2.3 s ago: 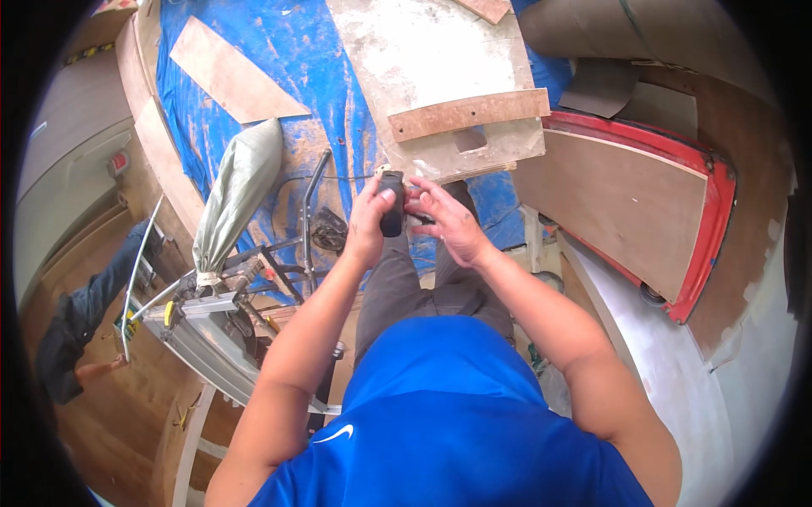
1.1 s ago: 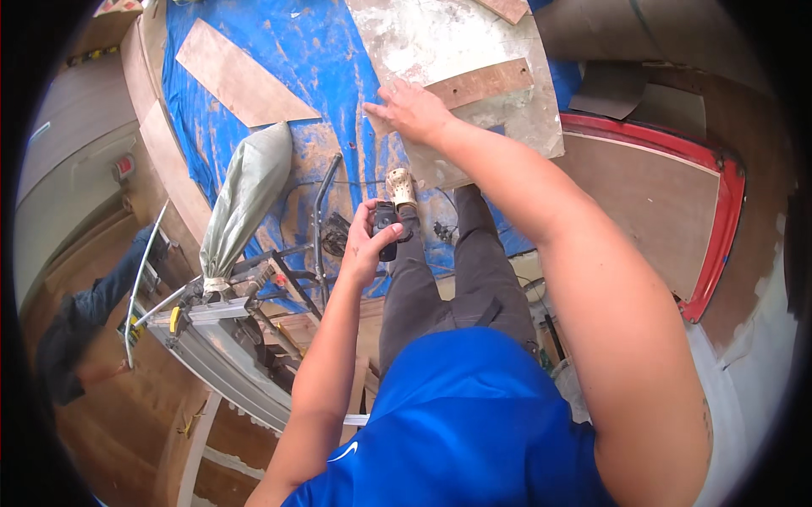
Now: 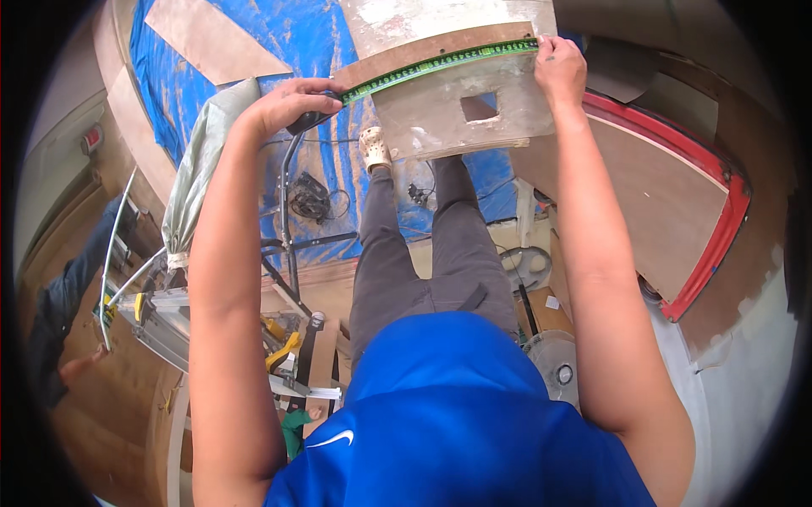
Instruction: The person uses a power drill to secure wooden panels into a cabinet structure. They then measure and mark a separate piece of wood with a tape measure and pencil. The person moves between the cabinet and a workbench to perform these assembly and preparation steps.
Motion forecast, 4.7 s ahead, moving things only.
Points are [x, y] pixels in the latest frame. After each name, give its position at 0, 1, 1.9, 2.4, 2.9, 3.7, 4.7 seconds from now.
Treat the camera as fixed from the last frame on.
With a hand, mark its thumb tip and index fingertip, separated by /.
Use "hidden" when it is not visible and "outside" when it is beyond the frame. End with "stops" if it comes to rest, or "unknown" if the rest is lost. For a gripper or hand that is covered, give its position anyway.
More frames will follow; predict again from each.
yellow pencil: hidden hidden hidden [419, 58] [421, 12] [413, 39] hidden
left hand: [336, 107]/[344, 95] [325, 107]/[332, 81] [343, 108]/[348, 71] [341, 107]/[349, 75] stops

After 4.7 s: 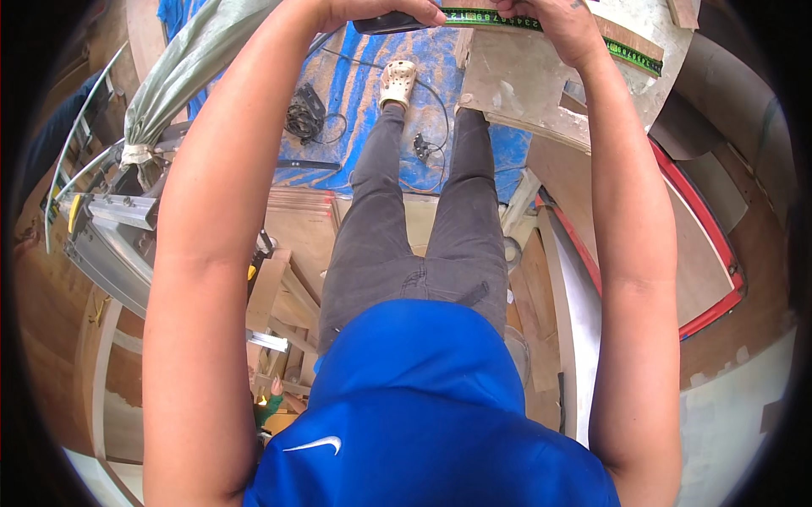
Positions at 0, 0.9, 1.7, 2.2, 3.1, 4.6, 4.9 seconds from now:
black tape measure with green blade: [388, 23] [391, 24] [391, 23] [391, 24] [392, 24] [477, 133] [448, 200]
yellow pencil: hidden [565, 5] hidden hidden [570, 7] [676, 133] [578, 168]
left hand: [442, 24]/outside [442, 27]/outside [443, 27]/outside [443, 26]/outside [445, 28]/outside [492, 156]/[477, 64] [468, 242]/[388, 120]
right hand: outside [488, 4]/[494, 3] [490, 9]/[494, 6] [490, 9]/[494, 8] [491, 8]/[494, 7] [646, 103]/[626, 99] [499, 161]/[496, 139]

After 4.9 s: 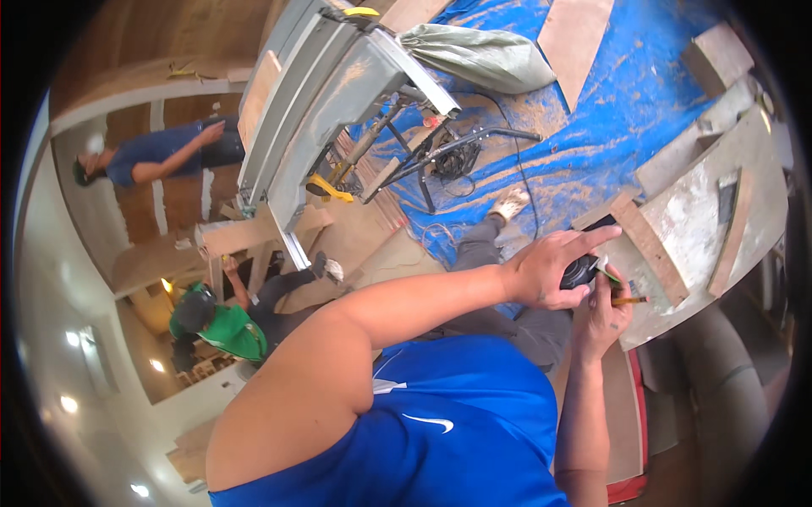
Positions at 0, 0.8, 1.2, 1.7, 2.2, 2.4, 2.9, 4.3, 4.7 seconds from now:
black tape measure with green blade: [580, 271] [502, 240] [529, 353] [565, 366] [550, 259] [515, 257] [556, 220] [601, 263] [596, 283]
narrow plywood strip with dark spots: [652, 250] [652, 250] [652, 250] [652, 250] [657, 258] [658, 249] [697, 255] stops
narrow plain plywood strip: [733, 233] [733, 233] [733, 233] [733, 233] [733, 233] [733, 233] [734, 219] [644, 283] [641, 272]
yellow pencil: [627, 300] [580, 339] [554, 357] [585, 371] [648, 253] [653, 239] [733, 237] [621, 281] [626, 302]
left hand: [578, 291]/[614, 226] [496, 214]/[520, 194] [522, 339]/[545, 312] [543, 384]/[589, 345] [551, 289]/[561, 250] [519, 283]/[527, 246] [554, 244]/[572, 217] [589, 287]/[630, 243] [589, 308]/[626, 281]
right hand: [602, 276]/[605, 268] [467, 262]/[526, 226] [526, 365]/[539, 338] [564, 374]/[570, 349] [641, 268]/[662, 255] [650, 259]/[665, 246] [720, 243]/[739, 243] [623, 277]/[615, 275] [616, 300]/[612, 297]

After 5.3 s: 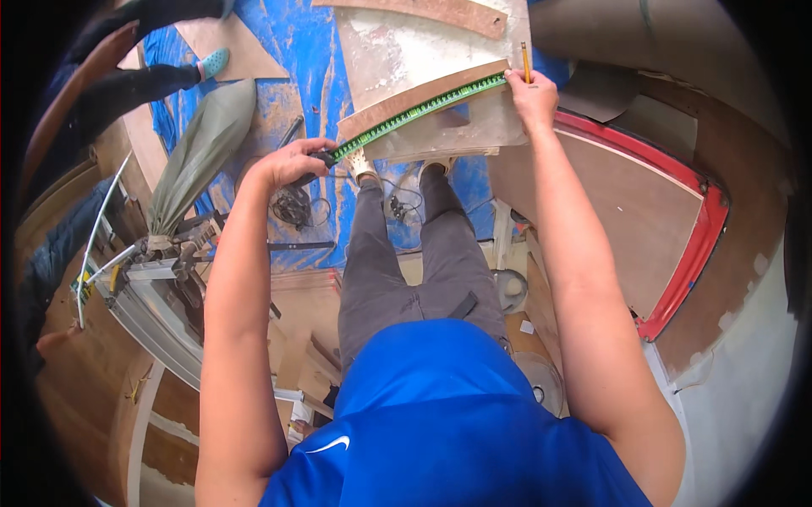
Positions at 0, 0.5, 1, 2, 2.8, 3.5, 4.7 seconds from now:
yellow pencil: [525, 63] [536, 64] [541, 76] [395, 94] stops
left hand: [323, 172]/[340, 152] [340, 153]/[345, 134] [340, 152]/[349, 135] [340, 151]/[348, 139] [331, 154]/[341, 138] [340, 153]/[347, 140] [338, 153]/[349, 141]
right hand: [508, 71]/[513, 76] [516, 72]/[523, 70] [546, 49]/[502, 48] [369, 113]/[375, 110] stops

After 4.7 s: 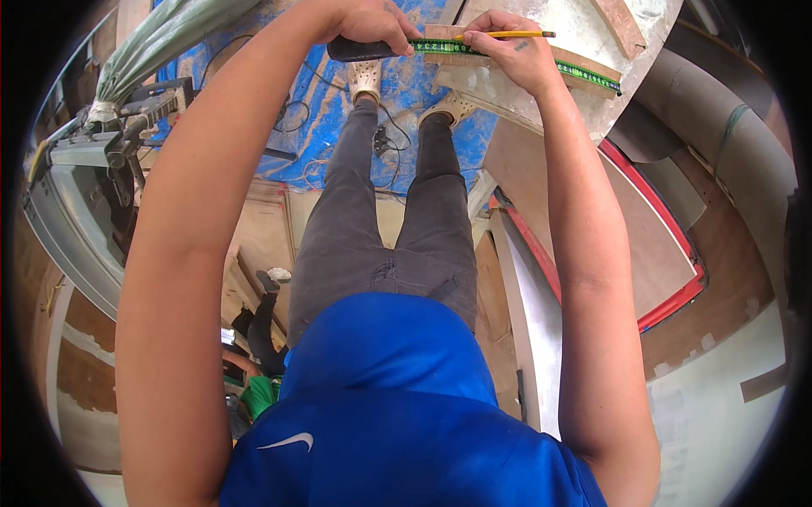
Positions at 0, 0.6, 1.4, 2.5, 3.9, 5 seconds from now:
black tape measure with green blade: [360, 49] [359, 50] [370, 71] [358, 143] [546, 264] hidden
yellow pencil: [509, 34] [509, 34] [503, 51] [660, 173] hidden hidden
left hand: [406, 58]/[415, 50] [406, 57]/[416, 49] [413, 72]/[423, 60] [364, 159]/[397, 108] [525, 268]/[522, 250] [539, 264]/[533, 242]
right hand: [467, 35]/[471, 33] [466, 35]/[471, 33] [465, 44]/[472, 41] [647, 141]/[646, 138] [555, 264]/[541, 243] [557, 210]/[553, 196]

